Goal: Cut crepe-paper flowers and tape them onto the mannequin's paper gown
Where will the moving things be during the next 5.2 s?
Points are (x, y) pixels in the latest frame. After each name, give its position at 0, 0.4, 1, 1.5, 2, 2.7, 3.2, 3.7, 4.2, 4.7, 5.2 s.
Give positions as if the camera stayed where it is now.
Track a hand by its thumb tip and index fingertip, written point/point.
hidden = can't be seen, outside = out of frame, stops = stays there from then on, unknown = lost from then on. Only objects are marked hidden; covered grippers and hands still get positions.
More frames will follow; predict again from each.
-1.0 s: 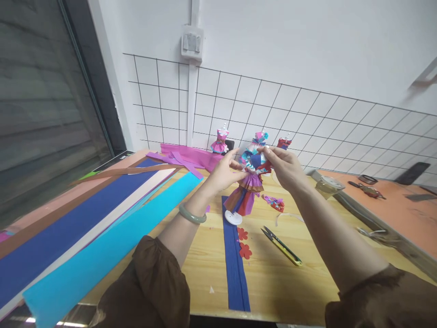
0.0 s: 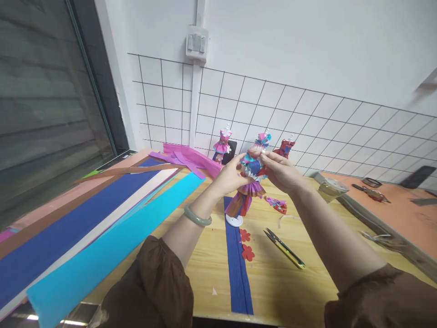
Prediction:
roll of white double-sided tape: hidden hidden hidden hidden hidden hidden (352, 248) (352, 248) (357, 247) (370, 254) (365, 252)
left hand: (256, 180)/(250, 154) (256, 183)/(249, 154) (252, 184)/(245, 155) (255, 181)/(246, 155) (260, 179)/(248, 153) (257, 186)/(246, 156) (249, 186)/(238, 159) (254, 222)/(246, 222) (298, 241)/(287, 248) (306, 253)/(296, 255) (301, 254)/(291, 254)
right hand: (263, 156)/(252, 154) (269, 154)/(258, 154) (269, 153)/(259, 154) (267, 156)/(258, 156) (261, 173)/(256, 154) (263, 176)/(261, 152) (291, 206)/(287, 200) (281, 226)/(280, 232) (298, 237)/(293, 237) (287, 256)/(281, 252) (317, 259)/(307, 262)

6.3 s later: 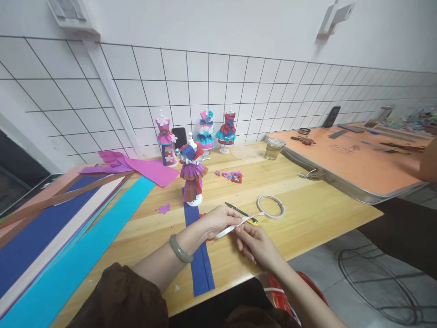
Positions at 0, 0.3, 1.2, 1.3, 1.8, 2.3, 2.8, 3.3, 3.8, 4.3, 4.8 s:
yellow and black thread snips: (242, 213) (242, 213) (236, 211) (235, 211) (258, 219) (249, 211) (245, 205) (241, 202) (235, 202) stops
roll of white double-sided tape: (271, 207) (268, 206) (238, 189) stops
left hand: (248, 224)/(246, 225) (247, 222)/(244, 224) (234, 209)/(231, 208) (233, 210)/(229, 208) (233, 208)/(229, 202) (234, 210)/(232, 205) (231, 201)/(232, 200) (229, 203)/(233, 197) (232, 209)/(236, 199) stops
right hand: (236, 227)/(240, 244) (267, 218)/(266, 215) (237, 213)/(236, 214) (240, 219)/(236, 218) (263, 219)/(256, 218) (245, 217)/(241, 211) (246, 210)/(241, 207) (243, 207)/(240, 205) (238, 206)/(235, 208) stops

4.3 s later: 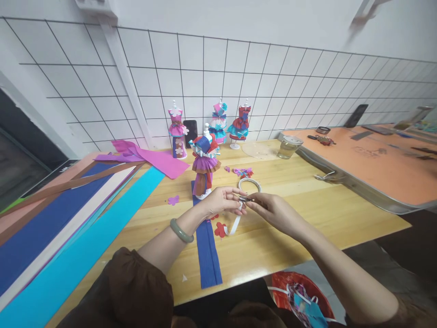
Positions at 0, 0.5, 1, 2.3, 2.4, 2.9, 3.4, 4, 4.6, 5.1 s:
yellow and black thread snips: (246, 200) (246, 200) (246, 200) (253, 203) (253, 203) (255, 203) (254, 204) (252, 215) (243, 224) (243, 224)
strip of white tape: (236, 221) (236, 222) (235, 222) (250, 218) (250, 218) (230, 231) (229, 229) (227, 228) (227, 229) (223, 226)
left hand: (245, 207)/(248, 197) (245, 208)/(248, 197) (246, 207)/(249, 196) (241, 195)/(244, 196) (241, 193)/(244, 196) (244, 195)/(245, 200) (242, 193)/(241, 193) (241, 188)/(242, 186) (244, 187)/(247, 184) (239, 178)/(243, 176)
right hand: (250, 203)/(246, 206) (250, 203)/(245, 206) (249, 204)/(245, 201) (253, 208)/(256, 185) (253, 208)/(256, 185) (254, 207)/(256, 186) (252, 208)/(255, 186) (254, 215)/(251, 211) (249, 187)/(248, 188) (249, 185)/(249, 190)

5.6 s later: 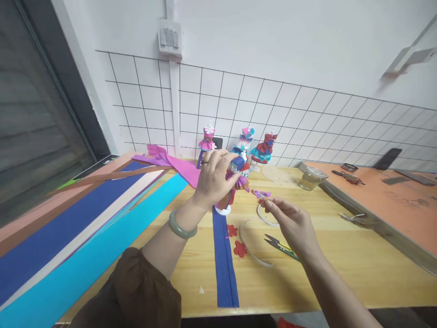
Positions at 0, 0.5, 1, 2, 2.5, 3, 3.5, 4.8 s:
left hand: (240, 173)/(240, 158) (242, 172)/(249, 163) (241, 169)/(248, 162) stops
right hand: (267, 203)/(262, 204) (252, 198)/(248, 193) unknown

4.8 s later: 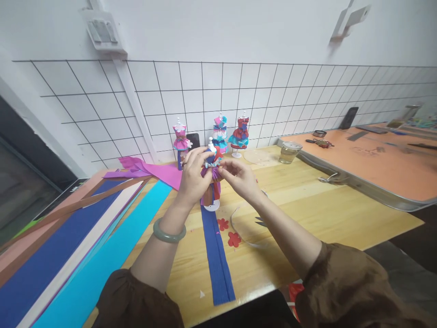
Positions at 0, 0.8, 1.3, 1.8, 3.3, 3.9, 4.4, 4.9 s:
red crepe-paper flower: (223, 224) (223, 224) (223, 224) (223, 224) (236, 185) (218, 171) stops
right hand: (220, 169)/(217, 165) (216, 171)/(215, 169) (220, 168)/(219, 164) (238, 215)/(236, 218) (242, 186)/(240, 188) (219, 170)/(217, 170) stops

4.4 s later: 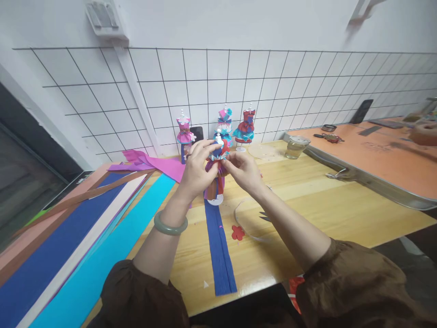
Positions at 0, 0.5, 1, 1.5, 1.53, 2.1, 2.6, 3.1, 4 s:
left hand: (215, 162)/(224, 146) (213, 160)/(223, 146) (212, 159)/(221, 146) (206, 164)/(221, 146) (206, 164)/(221, 146) (203, 164)/(221, 146) (203, 163)/(222, 145) (203, 163)/(211, 134) (200, 160)/(215, 144)
right hand: (222, 161)/(222, 162) (222, 162)/(222, 162) (226, 166)/(224, 165) (224, 167)/(216, 164) (224, 167)/(216, 164) (225, 169)/(216, 168) (228, 169)/(219, 166) (253, 186)/(249, 180) (207, 130)/(215, 142)

